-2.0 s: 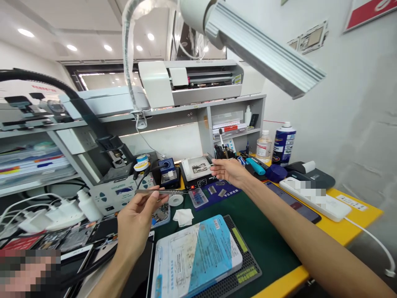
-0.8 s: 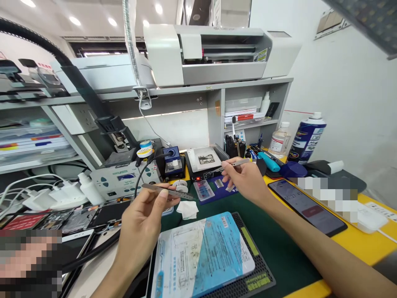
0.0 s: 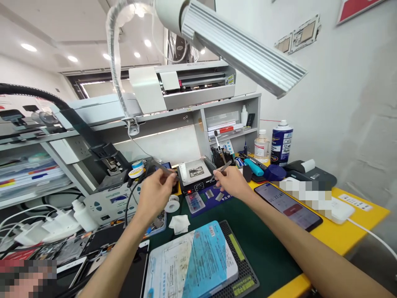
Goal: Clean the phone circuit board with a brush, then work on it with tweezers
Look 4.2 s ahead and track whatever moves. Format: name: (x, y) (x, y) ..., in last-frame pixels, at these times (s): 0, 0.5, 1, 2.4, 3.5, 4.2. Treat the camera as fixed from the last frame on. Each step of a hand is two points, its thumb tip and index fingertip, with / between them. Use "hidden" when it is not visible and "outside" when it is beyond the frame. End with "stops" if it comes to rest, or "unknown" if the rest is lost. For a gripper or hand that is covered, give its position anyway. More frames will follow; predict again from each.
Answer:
metal tweezers: (167, 171) (178, 157) (181, 160) (180, 161) (180, 161) (174, 152)
metal tweezers: (222, 169) (221, 166) (199, 147) (193, 157) (195, 155) (194, 152)
left hand: (177, 175)/(177, 176) (185, 157)/(183, 160) (187, 159)/(184, 161) (184, 159)/(182, 165) (182, 160)/(184, 160) (175, 153)/(178, 153)
right hand: (213, 174)/(216, 180) (212, 166)/(212, 170) (197, 146)/(199, 152) (192, 156)/(195, 160) (193, 155)/(196, 159) (191, 153)/(195, 156)

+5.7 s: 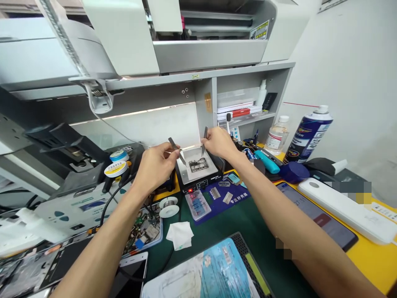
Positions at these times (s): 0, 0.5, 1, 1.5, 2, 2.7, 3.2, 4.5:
metal tweezers: (204, 142) (207, 144) (207, 144) (205, 145) (204, 146) (203, 145) (194, 149) (195, 150)
left hand: (181, 151)/(182, 152) (180, 153)/(181, 155) (181, 155)/(183, 156) (180, 156)/(182, 160) stops
right hand: (204, 140)/(206, 144) (206, 142)/(208, 145) (207, 143)/(209, 146) (205, 144)/(206, 148) (203, 145)/(206, 148) (202, 144)/(204, 148) (194, 149)/(197, 153) (198, 157)/(196, 158)

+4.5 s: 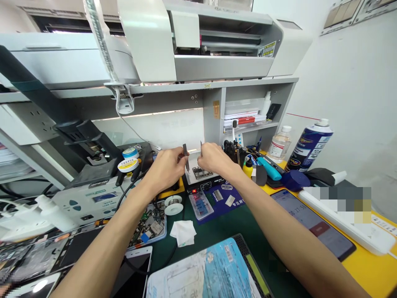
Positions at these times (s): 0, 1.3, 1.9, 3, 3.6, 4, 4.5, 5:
metal tweezers: (186, 157) (189, 156) (187, 155) (187, 157) (187, 157) (187, 157) (185, 153) (189, 185)
metal tweezers: (202, 152) (203, 153) (203, 152) (203, 154) (203, 154) (204, 153) (211, 144) (222, 185)
left hand: (186, 157)/(188, 161) (190, 155)/(192, 156) (190, 155)/(190, 156) (188, 155)/(190, 158) (188, 155)/(190, 158) (188, 155)/(190, 159) (187, 152)/(189, 154) (195, 183)/(191, 192)
right hand: (204, 159)/(202, 160) (200, 156)/(203, 161) (201, 156)/(203, 160) (198, 158)/(197, 161) (197, 157)/(197, 162) (194, 155)/(197, 161) (205, 134)/(204, 148) (214, 178)/(224, 192)

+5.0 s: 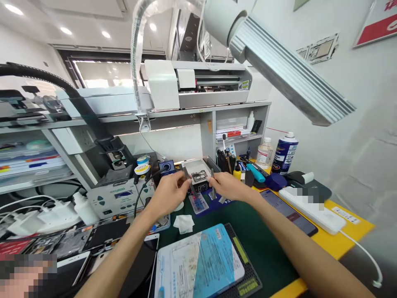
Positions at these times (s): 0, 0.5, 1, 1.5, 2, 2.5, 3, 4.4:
metal tweezers: (188, 180) (194, 195) (187, 191) (177, 204) (176, 205) (171, 202) (174, 187) (170, 181)
metal tweezers: (213, 182) (219, 185) (223, 179) (221, 182) (221, 183) (228, 170) (228, 173) (223, 175)
left hand: (192, 179)/(190, 186) (198, 196)/(197, 202) (193, 193)/(192, 198) (184, 206)/(183, 207) (182, 207)/(182, 209) (180, 205)/(179, 205) (178, 184)/(176, 186) (173, 175)/(174, 177)
right hand: (207, 177)/(215, 188) (216, 187)/(222, 196) (217, 181)/(222, 188) (216, 183)/(222, 190) (215, 185)/(223, 192) (222, 172)/(220, 175) (223, 171)/(223, 174) (225, 170)/(223, 171)

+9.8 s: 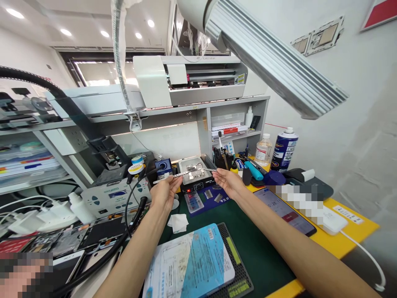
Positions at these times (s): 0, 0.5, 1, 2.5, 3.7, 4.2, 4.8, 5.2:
metal tweezers: (171, 177) (170, 174) (173, 177) (175, 174) (174, 169) (166, 170) (155, 199) (158, 201)
metal tweezers: (215, 171) (215, 166) (215, 171) (211, 171) (210, 175) (209, 175) (208, 181) (204, 186)
left hand: (169, 171)/(171, 172) (169, 169)/(171, 169) (170, 170)/(172, 171) (171, 166)/(173, 168) (175, 163)/(177, 166) (174, 168)/(174, 170) (163, 202)/(160, 195) (166, 203)/(163, 197)
right hand: (218, 170)/(217, 169) (219, 166)/(218, 165) (218, 168)/(217, 168) (211, 169)/(210, 170) (204, 173)/(202, 171) (204, 174)/(202, 172) (203, 182)/(204, 181) (204, 184)/(204, 188)

